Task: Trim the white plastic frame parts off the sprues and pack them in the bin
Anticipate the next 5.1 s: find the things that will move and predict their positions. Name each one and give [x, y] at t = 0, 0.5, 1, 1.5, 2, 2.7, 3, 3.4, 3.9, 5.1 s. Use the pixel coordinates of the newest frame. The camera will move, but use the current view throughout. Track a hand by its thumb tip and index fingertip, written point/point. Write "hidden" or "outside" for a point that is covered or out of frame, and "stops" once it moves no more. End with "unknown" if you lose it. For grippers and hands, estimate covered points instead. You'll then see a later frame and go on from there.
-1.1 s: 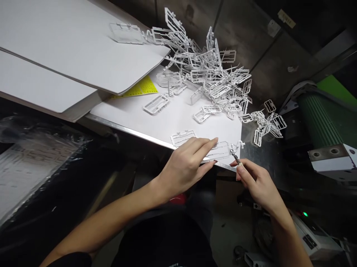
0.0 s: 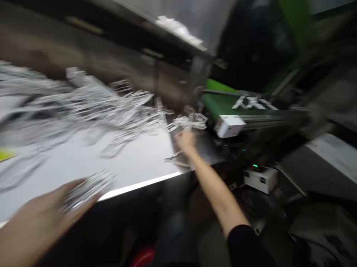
white plastic frame: hidden hidden [162, 241] [169, 236] [161, 218] [160, 222] [159, 220] [155, 221] [152, 228] [156, 198]
white plastic frame: hidden hidden [159, 236] [156, 238] [152, 228] [152, 225] [155, 222] [150, 224] [144, 231] [124, 230]

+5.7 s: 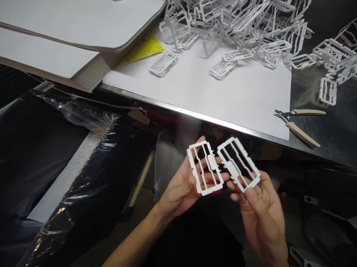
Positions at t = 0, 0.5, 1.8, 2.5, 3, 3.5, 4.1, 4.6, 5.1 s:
white plastic frame: [239, 165] [231, 187] [267, 114] [270, 103] [266, 121] [266, 114] [264, 110] [272, 115] [256, 109]
white plastic frame: [205, 168] [209, 175] [221, 96] [223, 96] [219, 104] [222, 100] [216, 106] [224, 95] [204, 85]
left hand: [200, 174]/[204, 141] [213, 165]/[205, 160] [222, 94]/[204, 84] [228, 96]/[206, 81] [222, 105]/[201, 88] [223, 104]/[205, 87] [217, 112]/[200, 94] [220, 114]/[205, 84] [210, 100]/[212, 56]
right hand: [244, 186]/[248, 170] [230, 199]/[242, 173] [260, 117]/[274, 106] [263, 101]/[275, 96] [283, 105]/[270, 112] [257, 114]/[269, 107] [252, 115]/[267, 103] [257, 122]/[274, 108] unknown

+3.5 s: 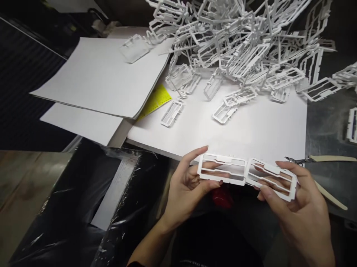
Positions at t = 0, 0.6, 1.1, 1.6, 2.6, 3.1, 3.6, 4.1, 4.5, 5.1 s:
white plastic frame: [271, 179] [267, 181] [277, 183] [260, 169] [236, 148] [147, 182] [70, 210] [106, 212] hidden hidden
white plastic frame: [223, 169] [212, 173] [227, 171] [216, 146] [214, 145] [127, 140] [59, 196] [26, 204] [42, 196] [47, 197]
left hand: [222, 180]/[207, 149] [217, 189]/[202, 157] [218, 203]/[204, 163] [213, 161]/[210, 125] [197, 152]/[191, 118] [57, 184]/[80, 172] [32, 220]/[36, 211] [23, 225]/[19, 212] [24, 224]/[24, 213] [18, 226]/[24, 215]
right hand: [259, 184]/[277, 164] [252, 191]/[272, 165] [260, 193]/[281, 169] unknown

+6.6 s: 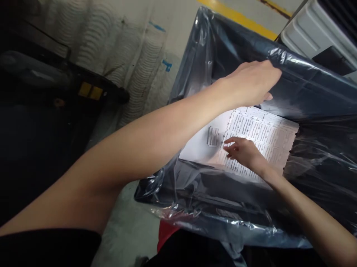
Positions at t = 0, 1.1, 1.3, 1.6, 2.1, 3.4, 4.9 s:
white plastic frame: [213, 136] [210, 149] [210, 150] [209, 153] [209, 156] [209, 156] hidden
left hand: [264, 97]/[267, 89] [256, 97]/[264, 86] stops
right hand: [222, 145]/[222, 144] [210, 149]/[206, 150] [210, 151]/[206, 153] [209, 155]/[205, 156] [218, 152]/[220, 154] [258, 233]/[264, 221] unknown

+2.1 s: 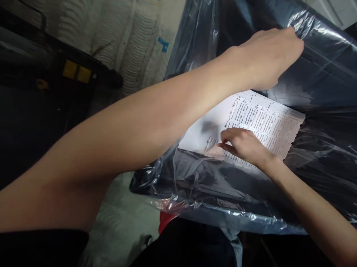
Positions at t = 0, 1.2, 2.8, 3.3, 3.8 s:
right hand: [219, 142]/[222, 144] [258, 222]/[265, 212] unknown

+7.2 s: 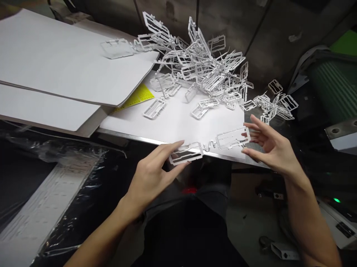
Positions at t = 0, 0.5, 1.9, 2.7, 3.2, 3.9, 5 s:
beige-handled cutters: [242, 153] [238, 158] [224, 152] [248, 138] [244, 152] [251, 148] [233, 145]
white plastic frame: [186, 154] [187, 147] [204, 146] [173, 132] [167, 135] stops
white plastic frame: [233, 138] [234, 124] [244, 133] [245, 129] [213, 148] [199, 138] [204, 142]
white plastic sprue: [210, 145] [210, 135] [226, 138] [237, 140] [235, 152] [221, 126] [225, 132]
left hand: [185, 162]/[183, 141] [189, 157]/[185, 138] [204, 154]/[202, 139] [185, 147]/[187, 133] [207, 150]/[211, 139] [198, 149]/[194, 132] [203, 152]/[201, 135]
right hand: [244, 152]/[250, 119] [246, 165]/[239, 156] [222, 156]/[226, 165] [237, 141]/[246, 137] [243, 157]/[238, 150] [240, 153]/[238, 142] [228, 150]/[224, 145]

